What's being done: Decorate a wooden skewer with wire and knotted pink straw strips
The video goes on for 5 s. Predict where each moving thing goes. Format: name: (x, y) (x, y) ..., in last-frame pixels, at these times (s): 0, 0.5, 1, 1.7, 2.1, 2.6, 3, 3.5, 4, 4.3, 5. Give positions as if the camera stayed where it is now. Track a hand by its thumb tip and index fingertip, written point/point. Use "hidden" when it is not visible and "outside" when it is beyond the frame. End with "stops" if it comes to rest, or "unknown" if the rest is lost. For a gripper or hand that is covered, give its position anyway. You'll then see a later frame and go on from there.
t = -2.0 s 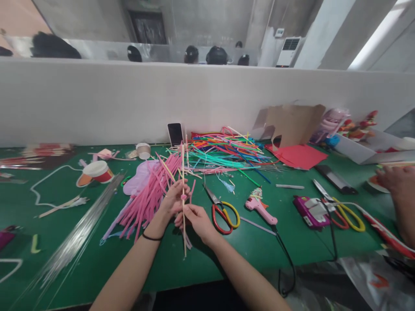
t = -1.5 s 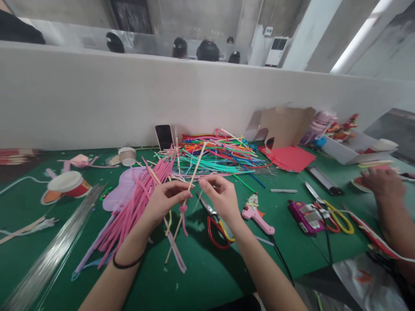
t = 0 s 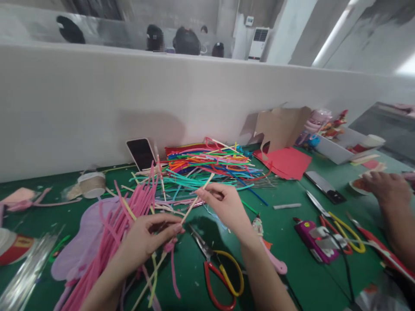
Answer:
wooden skewer with pink knot and wire: (176, 233) (163, 234) (134, 249) (156, 268) (64, 239) (13, 146) (11, 140) (62, 135) (160, 150) (168, 192) (138, 306)
pink straw strip: (174, 271) (174, 271) (174, 271) (174, 271) (174, 271) (173, 269) (192, 256) (168, 220) (172, 226) (172, 215) (182, 246)
left hand: (183, 228)/(185, 227) (172, 224)/(174, 224) (146, 225)/(145, 221) (167, 239)/(174, 234) (161, 211)/(162, 204) (112, 199)/(120, 200) (128, 205)/(136, 202) (150, 201)/(155, 199) (170, 207)/(166, 196) (167, 206)/(172, 200) (134, 251)/(139, 238)
right hand: (198, 191)/(198, 197) (225, 172)/(215, 173) (207, 194)/(211, 201) (222, 182)/(219, 184) (182, 199)/(181, 204) (162, 230)/(171, 235) (180, 235)/(179, 234) (174, 223)/(177, 225) (169, 230)/(167, 226) (172, 223)/(167, 216) (177, 249)/(181, 242)

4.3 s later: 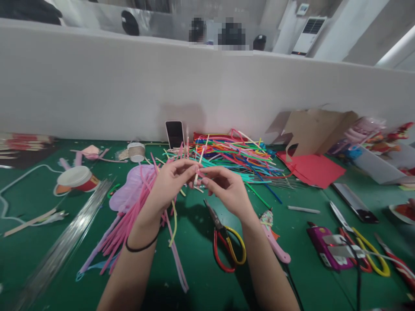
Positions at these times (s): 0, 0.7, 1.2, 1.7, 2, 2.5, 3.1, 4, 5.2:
wooden skewer with pink knot and wire: (202, 157) (189, 203) (178, 216) (183, 219) (197, 232) (204, 192) (206, 192) (208, 198) (208, 186)
pink straw strip: (201, 175) (216, 182) (189, 166) (197, 156) (207, 163) (210, 169) (208, 171) (209, 170) (212, 171)
left hand: (200, 166)/(203, 165) (190, 174)/(192, 168) (171, 166)/(175, 157) (186, 164)/(194, 161) (201, 171)/(201, 165) (203, 175)/(207, 175) (202, 172)/(201, 174) (207, 176)/(204, 174) (207, 177)/(204, 176)
right hand: (203, 179)/(198, 174) (217, 179)/(217, 179) (193, 177)/(187, 174) (201, 167)/(197, 165) (211, 174)/(208, 171) (206, 185)/(215, 183) (202, 194)/(210, 181) (204, 191)/(210, 180) (216, 182)/(214, 181)

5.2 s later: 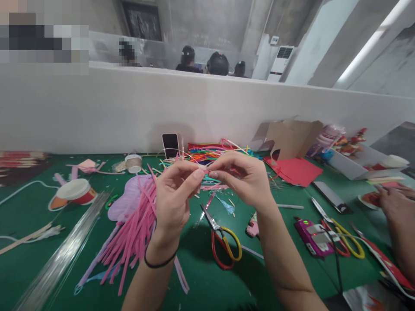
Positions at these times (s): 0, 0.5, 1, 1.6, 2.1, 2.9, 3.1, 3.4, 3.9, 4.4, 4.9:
wooden skewer with pink knot and wire: (204, 177) (202, 172) hidden hidden hidden (166, 209) (170, 208) (170, 207) hidden hidden hidden
pink straw strip: (206, 170) (207, 170) (240, 132) (232, 118) (212, 123) (216, 165) (215, 169) (235, 163) (219, 161) (208, 170) (193, 158)
left hand: (203, 171)/(201, 171) (204, 174)/(204, 176) (207, 173)/(206, 177) (199, 168)/(197, 174) (204, 165)/(202, 169) (221, 172)/(221, 175) (223, 174)/(224, 178) (237, 188)/(234, 193) (219, 187)/(215, 191) (207, 177)/(203, 183) (203, 169)/(200, 173)
right hand: (209, 174)/(208, 174) (214, 170)/(209, 172) (221, 151)/(219, 164) (189, 162)/(197, 162) (205, 98)/outside (213, 159)/(221, 165) (206, 157)/(204, 152) (205, 144)/(195, 141) (205, 163)/(202, 165) (206, 185)/(204, 186) (207, 170)/(199, 166)

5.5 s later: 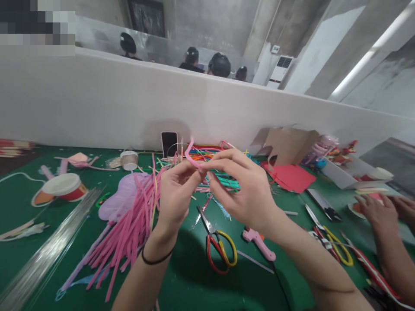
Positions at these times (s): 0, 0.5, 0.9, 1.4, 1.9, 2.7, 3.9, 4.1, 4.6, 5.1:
wooden skewer with pink knot and wire: hidden (206, 176) (202, 177) (162, 195) (147, 194) (146, 185) (167, 189) (164, 189) stops
pink straw strip: (190, 155) (203, 167) (206, 171) (196, 191) (160, 179) (161, 178) (175, 146) (180, 149) (198, 163) (161, 91)
left hand: (208, 169)/(208, 166) (211, 178)/(211, 180) (206, 173)/(206, 177) (151, 158)/(153, 156) (148, 150)/(148, 152) (145, 136)/(148, 137) (165, 140)/(164, 139) (165, 139)/(164, 138) (167, 138)/(168, 138) (163, 139)/(163, 123)
right hand: (211, 176)/(199, 170) (213, 166)/(205, 158) (205, 169)/(203, 169) (175, 154)/(177, 159) (151, 153)/(152, 160) (157, 150)/(155, 156) (173, 146)/(162, 142) (193, 152)/(162, 135) (179, 149)/(175, 149) (166, 137)/(170, 138)

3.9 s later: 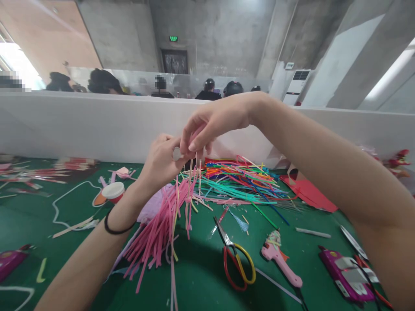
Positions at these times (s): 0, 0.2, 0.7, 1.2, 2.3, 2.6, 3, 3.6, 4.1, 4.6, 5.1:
wooden skewer with pink knot and wire: (189, 192) (187, 191) (188, 189) (187, 191) (193, 203) (190, 208) (197, 206) (197, 201) (197, 201) (194, 202) (194, 211)
pink straw strip: (196, 158) (199, 160) (213, 172) (188, 122) (189, 128) (195, 132) (209, 132) (219, 174) (216, 184) (201, 177) (196, 171)
left hand: (189, 154)/(188, 154) (189, 154)/(188, 152) (190, 153)/(191, 153) (187, 153)/(188, 142) (204, 158)/(204, 162) (209, 161)/(208, 160) (205, 163)/(206, 167) (198, 162)/(200, 160) (194, 148)/(194, 161) (190, 159)/(188, 162) (193, 159)/(192, 165)
right hand: (196, 157)/(188, 155) (209, 161)/(188, 150) (199, 160)/(196, 160) (190, 152)/(192, 153) (192, 156)/(198, 155) (195, 159)/(201, 157) (193, 154)/(201, 157) (202, 164)/(201, 165) (201, 167)/(198, 168) (201, 182)/(193, 179) (216, 170)/(213, 171)

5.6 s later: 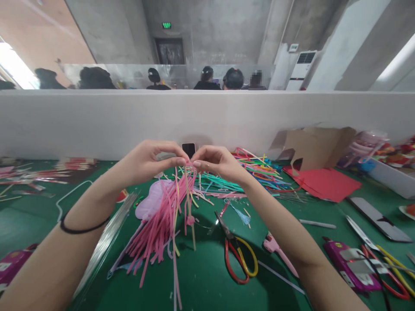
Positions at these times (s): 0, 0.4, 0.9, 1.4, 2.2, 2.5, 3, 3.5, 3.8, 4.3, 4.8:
wooden skewer with pink knot and wire: (190, 213) (200, 195) (199, 197) (204, 195) (206, 195) (207, 195) (206, 195) (209, 197) (209, 196) (216, 196) (211, 193)
pink straw strip: (191, 164) (188, 161) (187, 163) (189, 154) (191, 155) (191, 156) (195, 153) (211, 161) (201, 161) (211, 159) (206, 153)
left hand: (186, 163)/(188, 165) (184, 163)/(187, 156) (185, 164)/(186, 167) (184, 144)/(186, 141) (192, 152)/(188, 158) (194, 158)/(188, 159) (193, 159)/(192, 159) (196, 161)/(196, 161) (197, 168)/(198, 167) (214, 165)/(212, 167) (209, 155)/(207, 159)
right hand: (193, 166)/(194, 167) (192, 170)/(195, 167) (188, 167)/(192, 164) (189, 158)/(187, 160) (192, 153)/(192, 158) (190, 154)/(191, 157) (199, 155)/(194, 155) (212, 153)/(211, 159) (204, 162)/(204, 166) (204, 130)/(209, 132) (204, 148)/(208, 158)

